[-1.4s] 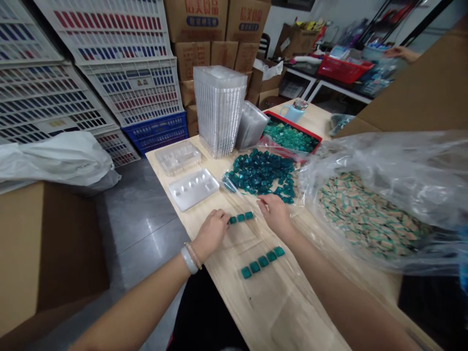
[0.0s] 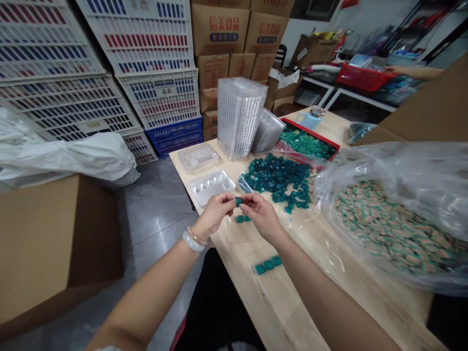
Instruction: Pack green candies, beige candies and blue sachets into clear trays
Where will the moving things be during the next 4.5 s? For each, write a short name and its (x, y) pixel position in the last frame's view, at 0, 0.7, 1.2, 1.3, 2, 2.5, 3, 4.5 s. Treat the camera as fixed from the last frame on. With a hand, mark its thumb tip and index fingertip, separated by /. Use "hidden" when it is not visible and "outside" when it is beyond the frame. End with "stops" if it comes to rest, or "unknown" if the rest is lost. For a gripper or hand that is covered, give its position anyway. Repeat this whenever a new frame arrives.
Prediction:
green square candy: (238, 202) (231, 221) (235, 218) stops
green square candy: hidden hidden hidden hidden (297, 183) (310, 236) (344, 282) (339, 243)
left hand: (242, 201)/(238, 204) (223, 203)/(228, 199) (336, 125)/(336, 123) (338, 117)/(345, 109) (297, 177)/(297, 177) (319, 232)/(310, 239) (359, 275)/(349, 290) (252, 220)/(258, 218)
right hand: (241, 205)/(241, 200) (233, 223)/(230, 221) (293, 204)/(288, 198) (297, 198)/(292, 193) (304, 185)/(299, 181) (313, 239)/(310, 236) (350, 290)/(343, 279) (343, 240)/(341, 238)

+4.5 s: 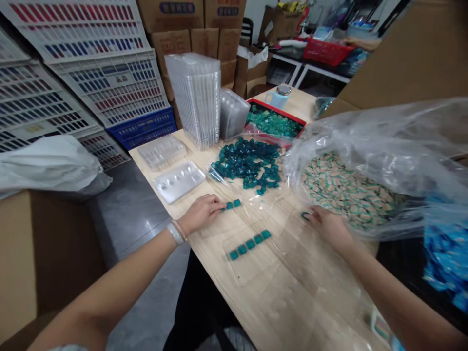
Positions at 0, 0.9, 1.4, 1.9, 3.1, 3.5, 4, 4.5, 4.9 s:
green square candy: hidden hidden hidden hidden (325, 232) (330, 250) (314, 217) (309, 216) (309, 216)
left hand: (220, 209)/(227, 206) (217, 210)/(227, 206) (229, 217)/(227, 216) (231, 212)/(229, 216) (325, 210)/(332, 218) (333, 250)/(325, 255) (309, 225)/(308, 228) (272, 187)/(267, 186) (286, 192)/(287, 193)
right hand: (307, 212)/(306, 210) (236, 221)/(229, 218) (251, 199)/(253, 206) (256, 207)/(257, 214) (320, 236)/(323, 233) (323, 252)/(325, 256) (315, 221)/(310, 218) (313, 221)/(311, 215) (285, 194)/(282, 193)

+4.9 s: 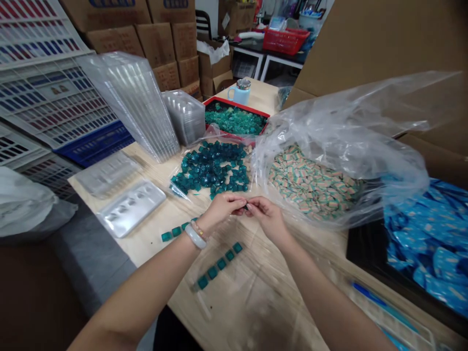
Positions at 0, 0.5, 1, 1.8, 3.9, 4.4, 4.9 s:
green square candy: (246, 206) (278, 221) (270, 233) (264, 233) stops
green square candy: hidden hidden hidden (257, 207) hidden (261, 241) (261, 241)
green square candy: hidden hidden hidden hidden (226, 202) (241, 227) (260, 257)
left hand: (247, 203)/(250, 202) (280, 222)/(277, 232) (242, 192)/(242, 188) (261, 208)/(264, 204) unknown
right hand: (247, 206)/(245, 203) (282, 227)/(279, 220) (274, 235)/(270, 238) (262, 211)/(258, 209) (235, 206)/(229, 206) (266, 247)/(263, 242) (262, 263)/(257, 259)

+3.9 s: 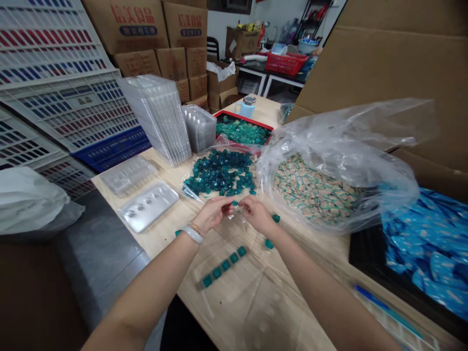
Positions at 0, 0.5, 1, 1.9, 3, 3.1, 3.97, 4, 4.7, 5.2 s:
green square candy: (235, 204) (250, 228) (267, 256) (265, 251) stops
green square candy: hidden hidden hidden hidden hidden hidden (275, 227) (279, 238) (384, 335) (345, 291)
right hand: (244, 208)/(238, 207) (274, 245)/(271, 241) (270, 262)/(264, 258) (268, 258)/(264, 253) (249, 183)/(247, 180) (250, 182)/(248, 179) (279, 231)/(278, 230) (285, 241)/(284, 239) (394, 348)/outside (356, 303)/(344, 288)

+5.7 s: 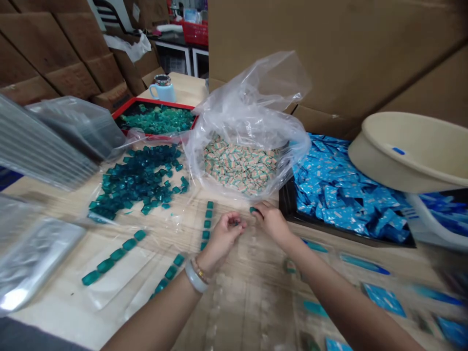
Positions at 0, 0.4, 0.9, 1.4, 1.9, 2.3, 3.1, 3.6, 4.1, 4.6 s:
green square candy: hidden (249, 236) (255, 248) (253, 219) stops
green square candy: hidden hidden hidden hidden hidden hidden (234, 188) (252, 230) stops
left hand: (243, 228)/(240, 217) (257, 242)/(258, 231) (261, 251)/(263, 253) (246, 242)/(252, 241) (174, 185)/(177, 179) (168, 172)/(175, 170) unknown
right hand: (254, 211)/(250, 210) (257, 237)/(256, 240) (263, 256)/(257, 250) (258, 222)/(254, 224) (253, 217)/(249, 211) (181, 172)/(176, 172) (233, 191)/(235, 189) (254, 233)/(248, 233) (254, 225)/(250, 217) (226, 252)/(224, 242)

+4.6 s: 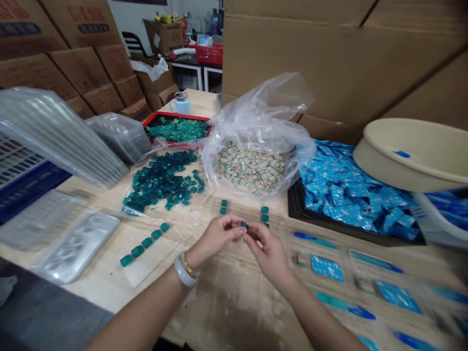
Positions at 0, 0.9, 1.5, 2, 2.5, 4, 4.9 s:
green square candy: (244, 225) (267, 236) (263, 235) stops
green square candy: hidden hidden hidden (186, 165) (181, 184) (263, 271) (272, 272)
left hand: (246, 231)/(248, 226) (223, 204)/(222, 203) (186, 160)/(187, 158) (188, 170)/(190, 164) (178, 187)/(178, 180) (268, 267)/(262, 276) (275, 277)/(275, 290)
right hand: (244, 236)/(241, 229) (274, 241)/(266, 239) (269, 232)/(268, 229) (236, 218)/(234, 217) (186, 188)/(184, 186) (267, 273)/(269, 275) (277, 273)/(271, 264)

